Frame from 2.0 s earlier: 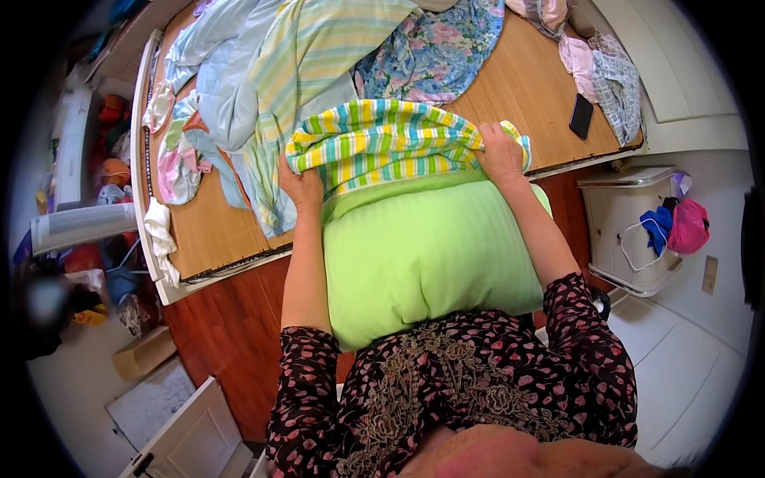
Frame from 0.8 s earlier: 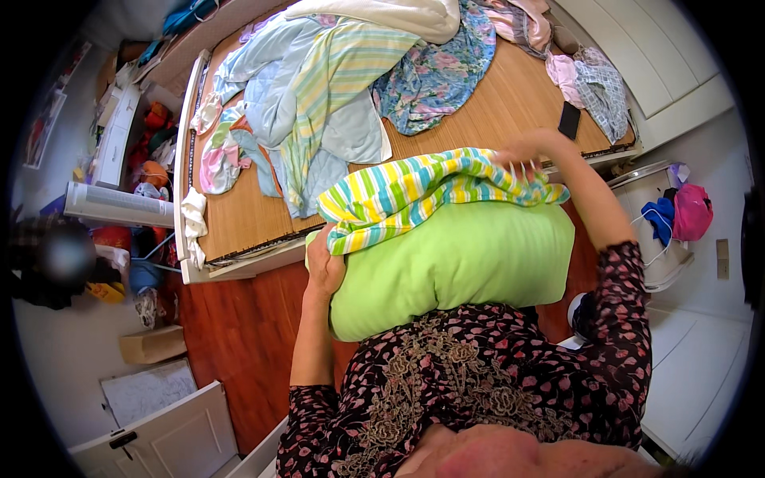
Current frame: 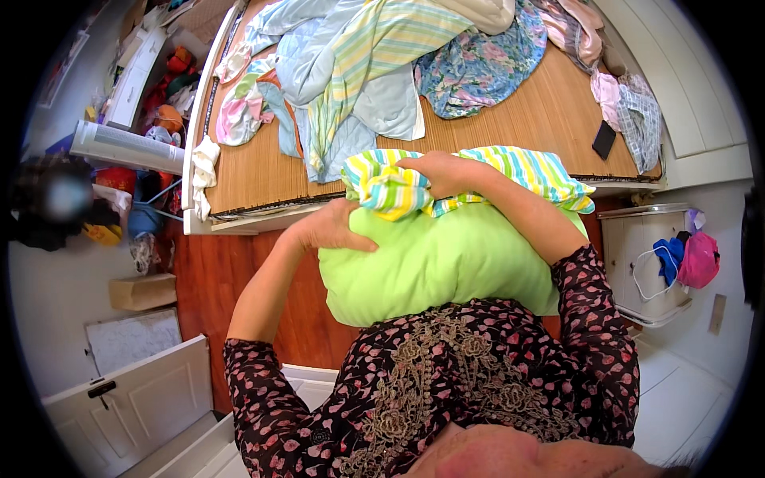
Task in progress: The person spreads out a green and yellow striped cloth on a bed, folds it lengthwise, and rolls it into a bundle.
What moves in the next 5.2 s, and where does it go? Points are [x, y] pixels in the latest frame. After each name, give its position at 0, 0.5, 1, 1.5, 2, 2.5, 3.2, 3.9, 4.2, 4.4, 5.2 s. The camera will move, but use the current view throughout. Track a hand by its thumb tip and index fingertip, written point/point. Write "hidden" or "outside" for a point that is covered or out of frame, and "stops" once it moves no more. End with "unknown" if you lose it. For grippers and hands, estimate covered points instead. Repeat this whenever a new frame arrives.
green pillow with striped trim: [442, 249] [458, 267] [455, 267] [448, 249] [430, 251] [441, 255] [442, 251] [439, 246] [444, 234] [446, 235] [437, 224]
left hand: [375, 250]/[378, 219] [449, 366]/[470, 344] [423, 236]/[412, 205] [334, 194]/[325, 192] [479, 186]/[476, 183] [499, 215]/[501, 194] [499, 225]/[504, 222] [355, 202]/[342, 194] [359, 180]/[348, 191] [358, 177]/[348, 191] [321, 143]/[315, 119]
right hand: [425, 199]/[396, 167] [402, 201]/[383, 182] [433, 237]/[424, 228] [475, 203]/[474, 210] [449, 211]/[451, 211] [514, 238]/[527, 242] [507, 191]/[517, 190] [509, 163]/[519, 174] [519, 159]/[524, 165] [549, 138]/[547, 121] [476, 181]/[485, 153]

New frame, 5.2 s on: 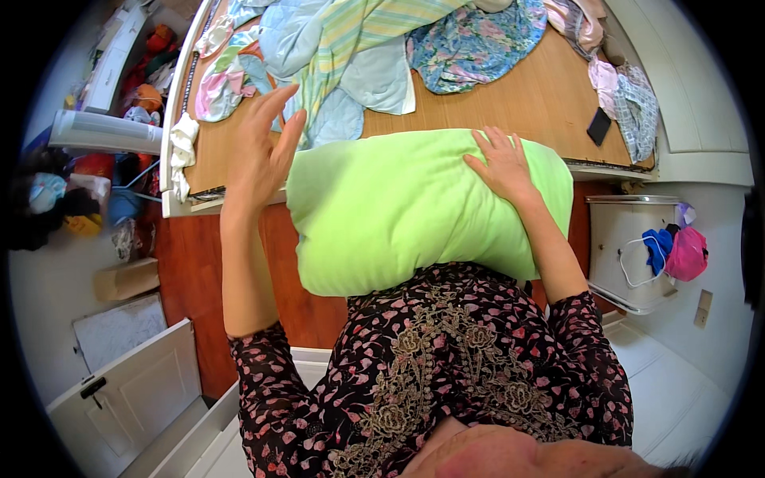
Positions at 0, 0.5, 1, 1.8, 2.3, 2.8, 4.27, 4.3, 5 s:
green pillow with striped trim: [424, 203] [429, 199] [423, 195] [423, 199] [430, 54] [417, 118] [421, 134] stops
left hand: [302, 120]/[296, 94] [345, 154]/[323, 136] [326, 156]/[318, 162] [298, 195]/[305, 161] [306, 110]/[275, 59] [309, 157]/[316, 141] [348, 128]/[323, 142] [347, 128]/[324, 144] [338, 133]/[329, 156]
right hand: [466, 159]/[476, 130] [466, 139]/[473, 118] [518, 153]/[527, 153] [567, 181]/[562, 143] [562, 106]/[583, 76] [527, 94]/[532, 80] [515, 100]/[514, 116] [515, 100]/[514, 118] [509, 108]/[505, 120]

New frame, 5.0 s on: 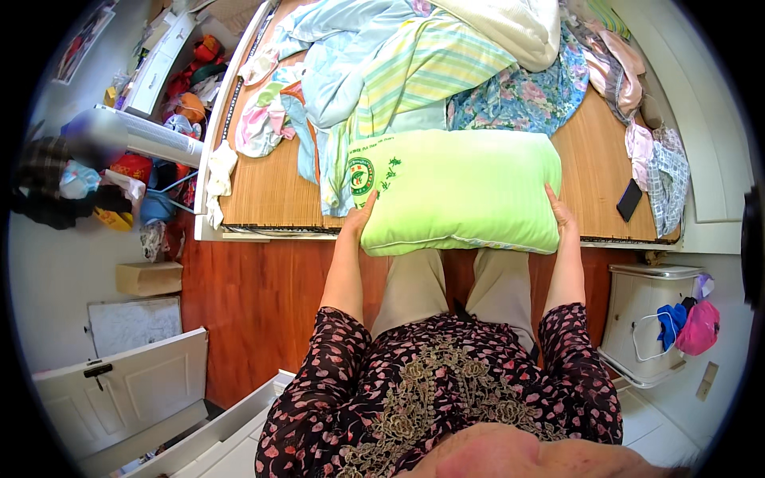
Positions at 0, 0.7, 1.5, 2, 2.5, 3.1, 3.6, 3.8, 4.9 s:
green pillow with striped trim: [454, 191] [463, 185] [342, 197] [243, 169] stops
green and yellow striped cloth: [418, 72] [418, 72] [418, 72] [418, 72] [418, 72] [418, 72] [406, 76] stops
left hand: [376, 192]/[365, 208] [370, 198]/[385, 199] [284, 295]/[287, 277] [261, 246]/[257, 256] [298, 231]/[275, 223] [368, 213]/[351, 186] [345, 203]/[342, 192] [335, 212]/[333, 204] [380, 220]/[361, 187]
right hand: [545, 184]/[540, 192] [533, 222]/[533, 206] [348, 220]/[344, 160] [343, 230]/[322, 207] [431, 256]/[432, 232] [417, 274]/[424, 245] [429, 267]/[439, 270] [434, 275]/[443, 277] [435, 79]/[423, 50]

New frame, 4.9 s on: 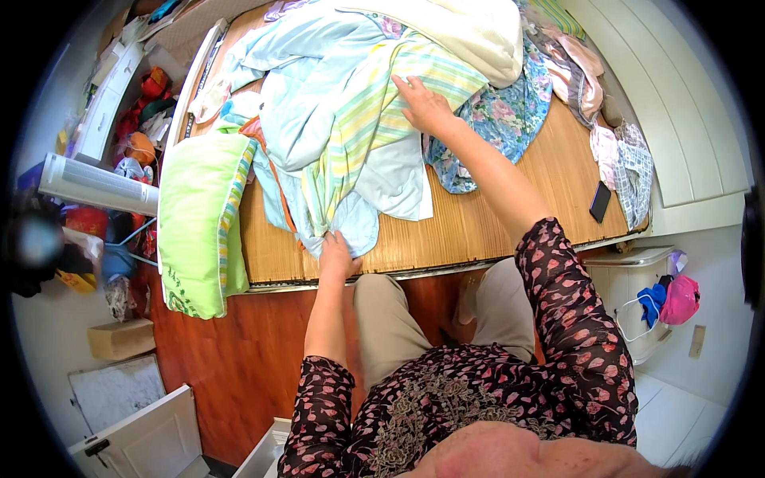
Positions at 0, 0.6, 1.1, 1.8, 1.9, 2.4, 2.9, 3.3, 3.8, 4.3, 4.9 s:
green and yellow striped cloth: [373, 110] [376, 113] [400, 116] [404, 118] [413, 121] [443, 174] [443, 174] [450, 176] [436, 337] [430, 354] [413, 350]
cream quilted pad: [466, 29] [466, 29] [466, 29] [466, 29] [466, 29] [466, 29] [448, 61] [448, 63] [473, 208] [482, 246] [478, 240]
left hand: [358, 263]/[333, 230] [366, 274]/[331, 228] [364, 275]/[330, 226] [365, 273]/[332, 224] [364, 275]/[332, 226] [364, 270]/[331, 227] [366, 271]/[332, 228] [363, 272]/[333, 233] [362, 271]/[349, 253] [392, 322]/[406, 309] [365, 286]/[379, 275]
right hand: [407, 109]/[394, 77] [397, 80]/[384, 69] [450, 56]/[449, 49] [462, 67]/[459, 64] [481, 83]/[475, 79] [494, 145]/[493, 116] [462, 120]/[458, 99] [480, 133]/[466, 130] [461, 329]/[442, 329] [436, 335]/[417, 326] [435, 333]/[431, 313]

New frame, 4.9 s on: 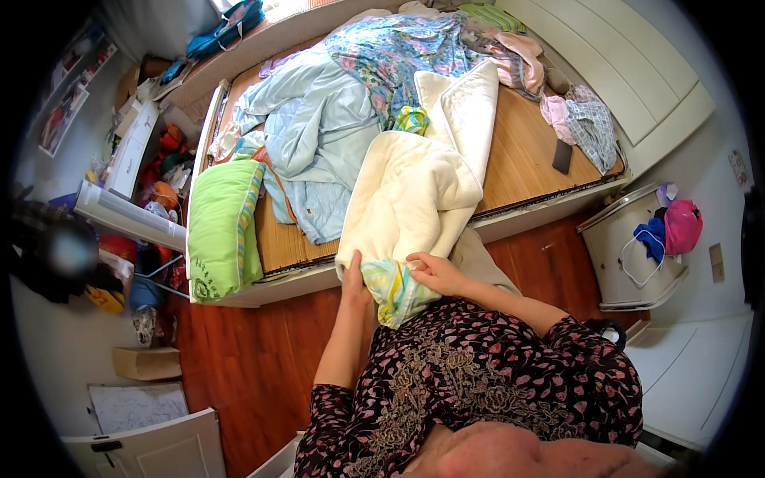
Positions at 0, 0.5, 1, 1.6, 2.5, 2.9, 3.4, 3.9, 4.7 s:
green and yellow striped cloth: [397, 292] [403, 248] [393, 252] [391, 230] [314, 148] [337, 206] [318, 203] [320, 204] [429, 221]
cream quilted pad: [424, 179] [459, 192] [455, 198] [482, 198] [503, 199] [483, 195] [449, 196] [463, 152] [463, 152]
left hand: [356, 250]/[369, 244] [415, 287]/[433, 280] [418, 300]/[429, 287] [403, 302]/[395, 267] [262, 158]/[265, 149] [330, 261]/[335, 257] [252, 222]/[258, 209] [222, 179]/[248, 138] [261, 263]/[271, 242]
right hand: [415, 273]/[410, 260] [486, 218]/[473, 220] [475, 202]/[468, 202] [540, 180]/[531, 171] [528, 199]/[524, 186] [440, 240]/[438, 224] [406, 263]/[408, 254] [421, 204]/[393, 212] [584, 175]/[577, 165]

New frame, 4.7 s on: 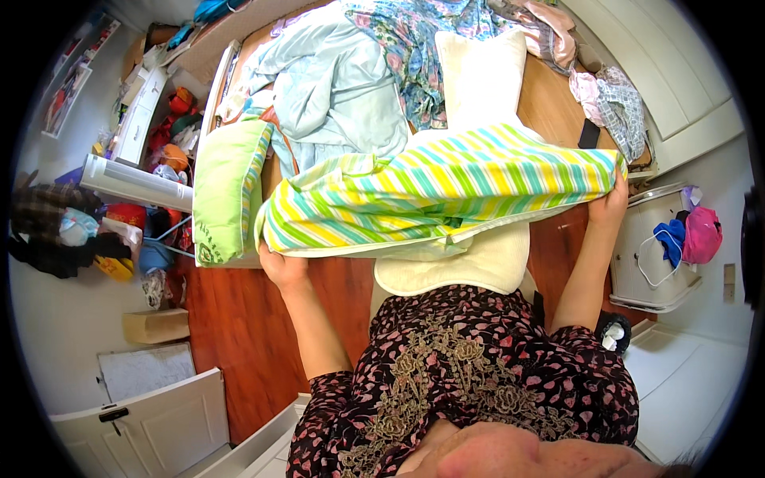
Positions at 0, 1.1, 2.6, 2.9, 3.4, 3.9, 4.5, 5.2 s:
green and yellow striped cloth: [436, 197] [397, 208] [430, 205] [424, 213] [425, 207] [412, 203] [422, 213] [425, 213]
left hand: [259, 231]/[270, 210] [281, 246]/[272, 217] [335, 193]/[348, 185] [325, 200]/[343, 183] [412, 222]/[409, 211] [285, 197]/[300, 180] [328, 193]/[345, 178] [334, 197]/[323, 181]
right hand: [613, 162]/[606, 149] [498, 111]/[476, 109] [483, 189]/[479, 157] [447, 194]/[432, 179] [460, 154]/[438, 150] [503, 138]/[488, 137] [421, 217]/[416, 208] [502, 142]/[482, 135]

